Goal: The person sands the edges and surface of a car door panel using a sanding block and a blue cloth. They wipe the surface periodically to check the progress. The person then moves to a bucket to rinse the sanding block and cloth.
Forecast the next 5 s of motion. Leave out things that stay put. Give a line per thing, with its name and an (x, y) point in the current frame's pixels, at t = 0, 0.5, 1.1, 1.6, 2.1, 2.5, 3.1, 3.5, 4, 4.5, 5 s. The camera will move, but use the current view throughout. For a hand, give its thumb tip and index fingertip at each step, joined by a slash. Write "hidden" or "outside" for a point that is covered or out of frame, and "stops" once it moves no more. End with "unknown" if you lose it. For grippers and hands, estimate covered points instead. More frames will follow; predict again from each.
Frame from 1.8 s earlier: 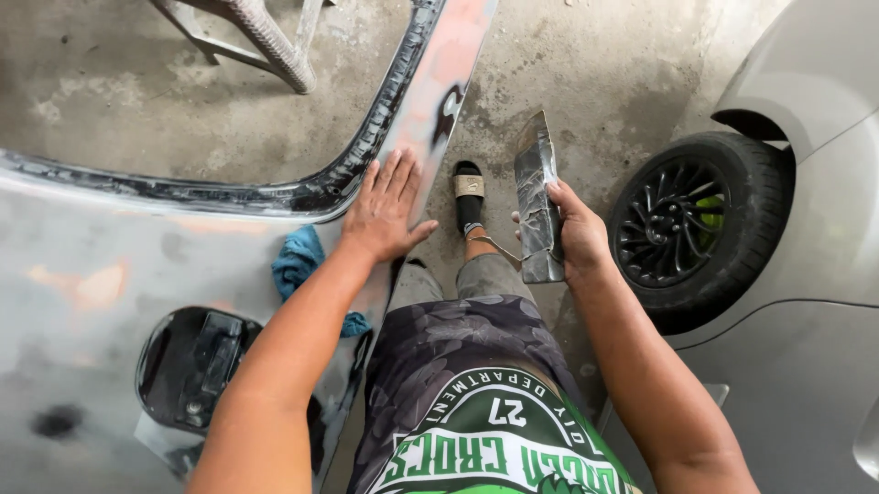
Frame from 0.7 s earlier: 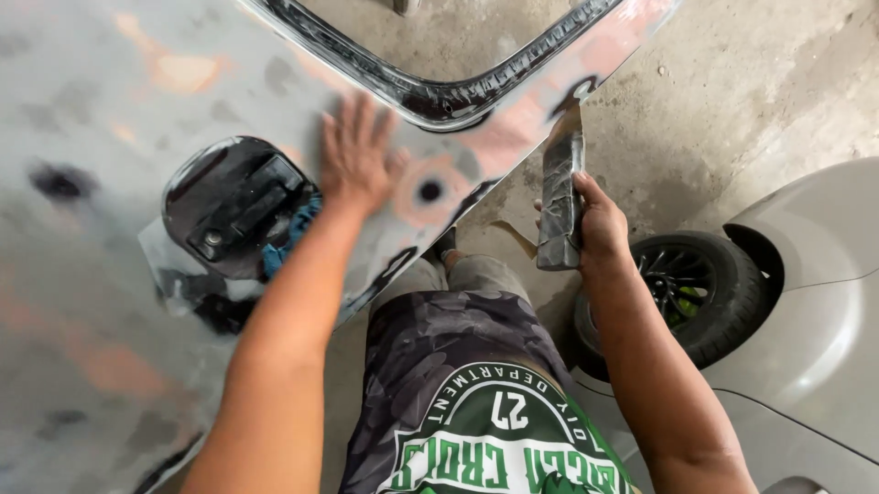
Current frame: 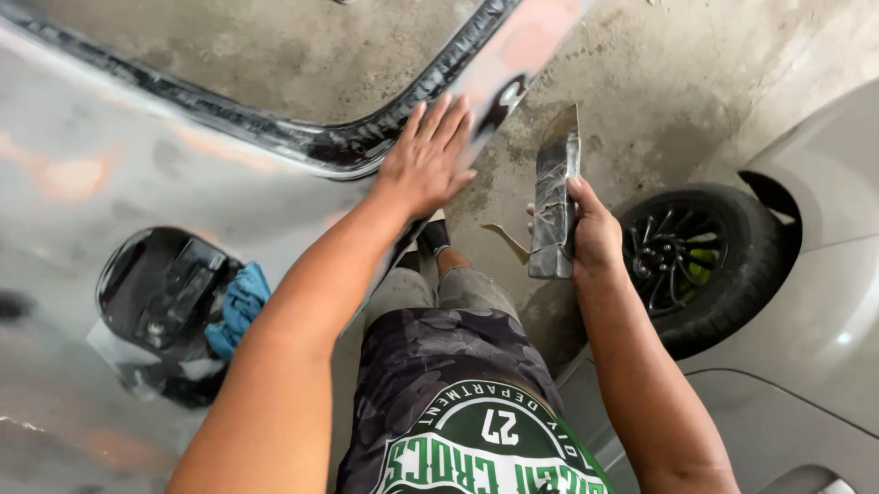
grey sanding block with sandpaper: (555, 203) (577, 203) (476, 271) (369, 323) (290, 257) (271, 273) (246, 320) (171, 384) (173, 371) (168, 373) (165, 384)
blue cloth: (239, 310) (239, 310) (239, 310) (254, 324) (123, 427) (179, 420) (155, 430) stops
left hand: (473, 173)/(465, 112) (478, 193)/(474, 127) (363, 354)/(356, 299) (280, 426)/(269, 394) (173, 474)/(139, 453) (225, 445)/(180, 432) outside (81, 408)/(13, 392) (77, 259)/(12, 223) (78, 225)/(75, 206) (34, 348)/outside
right hand: (576, 181)/(554, 177) (598, 184)/(578, 176) (489, 258)/(474, 244) (372, 311)/(364, 301) (293, 276)/(289, 240) (289, 309)/(269, 266) (263, 346)/(248, 319) (192, 406)/(164, 386) (188, 404)/(167, 373) (182, 404)/(159, 374) (188, 409)/(156, 386)

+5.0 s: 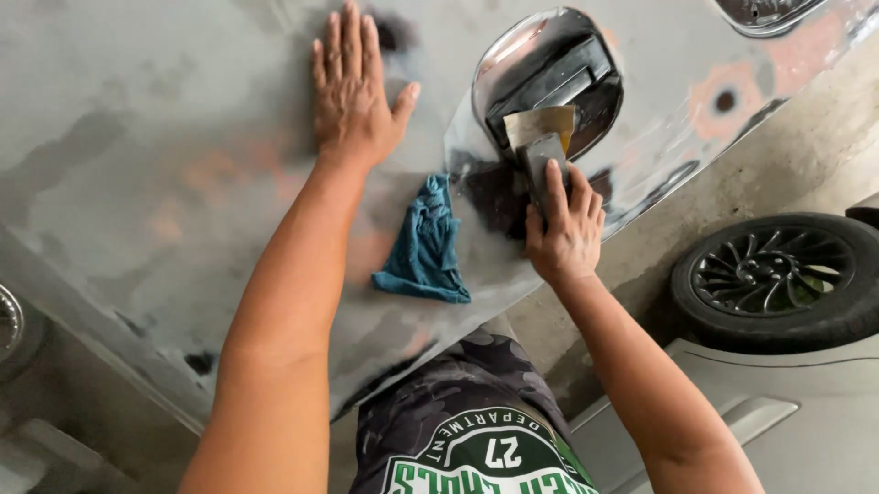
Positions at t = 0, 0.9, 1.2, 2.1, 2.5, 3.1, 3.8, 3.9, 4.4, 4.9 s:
grey sanding block with sandpaper: (545, 169) outside outside outside outside outside outside outside (436, 33) outside
left hand: (414, 87)/(362, 17) outside outside outside outside unknown
right hand: (533, 213)/(553, 163) outside outside outside outside outside (498, 42)/outside (468, 52)/(447, 19) outside outside

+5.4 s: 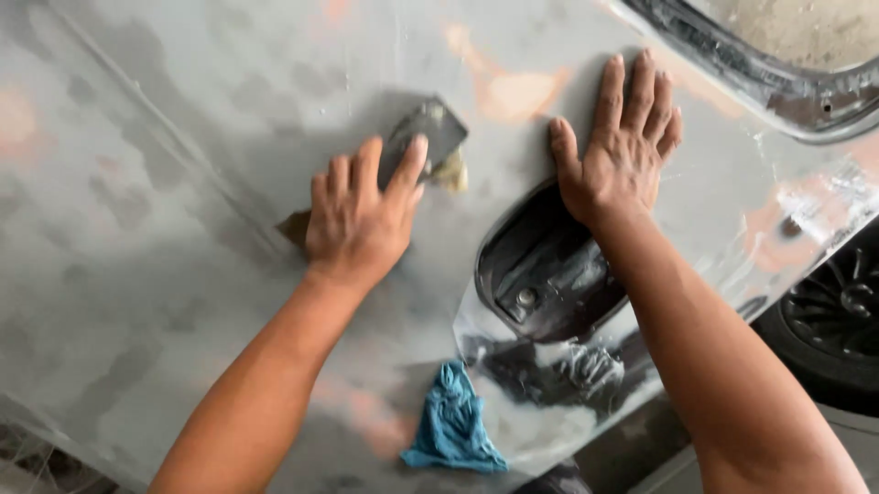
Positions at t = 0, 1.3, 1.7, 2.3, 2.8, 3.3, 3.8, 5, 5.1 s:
grey sanding block with sandpaper: (391, 165) (394, 143) (367, 77) (331, 53) (297, 31) (406, 108) (414, 188) (381, 12) (410, 125)
left hand: (415, 180)/(420, 123) (416, 156)/(419, 98) (422, 123)/(415, 61) unknown
right hand: (553, 118)/(620, 52) (550, 112)/(616, 44) (551, 113)/(615, 45) (548, 113)/(614, 44) (549, 106)/(616, 39) (553, 110)/(620, 42) (550, 98)/(619, 32) (533, 91)/(605, 23) (528, 103)/(577, 31)

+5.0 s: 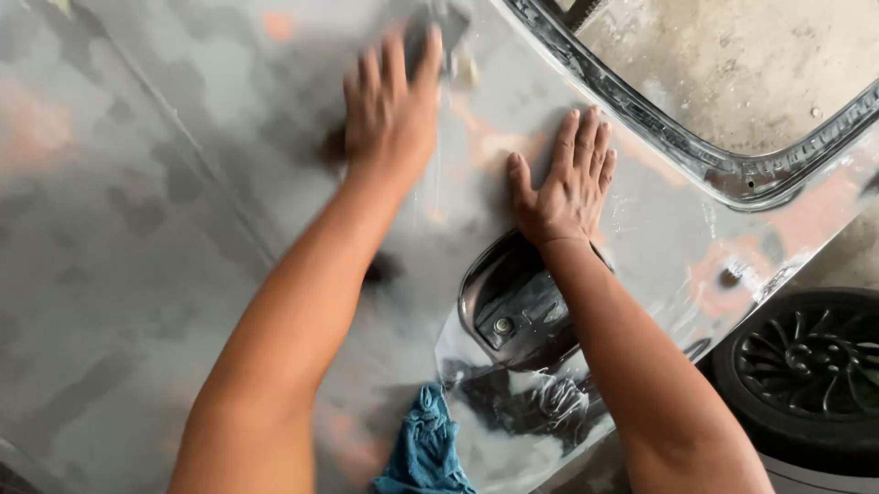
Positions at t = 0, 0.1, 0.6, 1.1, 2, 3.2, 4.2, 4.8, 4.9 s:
grey sanding block with sandpaper: (405, 75) (419, 166) (409, 23) (405, 47) (412, 66) hidden (462, 183) (440, 224) (453, 206)
blue cloth: (426, 447) (426, 447) (426, 447) (426, 447) (426, 447) (426, 447) (426, 447) (408, 435) (411, 396)
left hand: (434, 84)/(434, 33) (436, 169)/(441, 116) (434, 38)/outside (433, 70)/(439, 10) (436, 76)/(440, 15) unknown
right hand: (522, 150)/(582, 105) (518, 158)/(560, 108) (501, 173)/(534, 113) (507, 172)/(532, 114) (510, 169)/(532, 110) (508, 168)/(531, 111) (509, 172)/(531, 107) (461, 242)/(423, 190) (468, 241)/(446, 189)

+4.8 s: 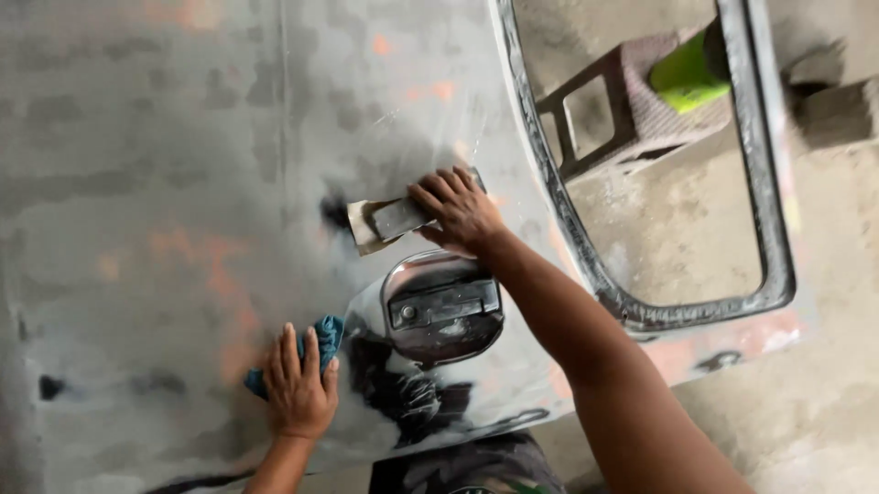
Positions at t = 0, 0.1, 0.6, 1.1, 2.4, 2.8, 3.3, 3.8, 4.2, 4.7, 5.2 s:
grey sanding block with sandpaper: (416, 210) (431, 204) (486, 240) (437, 61) (434, 119) (435, 78) (453, 113) (506, 180) (504, 176) (462, 95) (485, 181)
blue cloth: (299, 357) (323, 326) (365, 207) (355, 220) (304, 190) (307, 200) (304, 190) (302, 185) (303, 190) stops
left hand: (341, 357)/(318, 326) (351, 335)/(326, 305) (395, 186)/(365, 160) (390, 178)/(358, 152) (326, 156)/(287, 141) stops
right hand: (423, 232)/(418, 181) (428, 234)/(433, 191) (465, 263)/(465, 211) (410, 86)/(412, 41) (426, 149)/(418, 110) (424, 101)/(426, 50) (443, 136)/(468, 92) (499, 163)/(499, 140) (505, 157)/(490, 148) (459, 120)/(460, 79) (478, 196)/(477, 153)

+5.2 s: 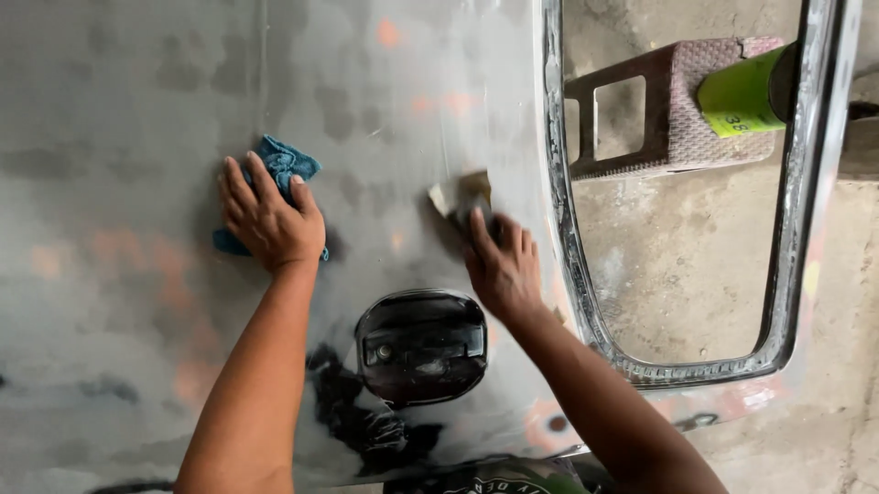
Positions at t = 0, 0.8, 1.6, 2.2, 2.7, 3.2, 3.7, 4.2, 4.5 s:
grey sanding block with sandpaper: (478, 228) (472, 213) (278, 449) outside outside outside outside outside outside
blue cloth: (271, 195) (278, 212) (230, 444) outside outside outside outside outside outside
left hand: (295, 177)/(248, 153) (302, 218)/(261, 181) (206, 449)/(209, 414) outside outside outside outside outside outside
right hand: (468, 241)/(474, 196) (459, 239)/(476, 197) (258, 443)/(265, 397) outside outside outside outside outside outside

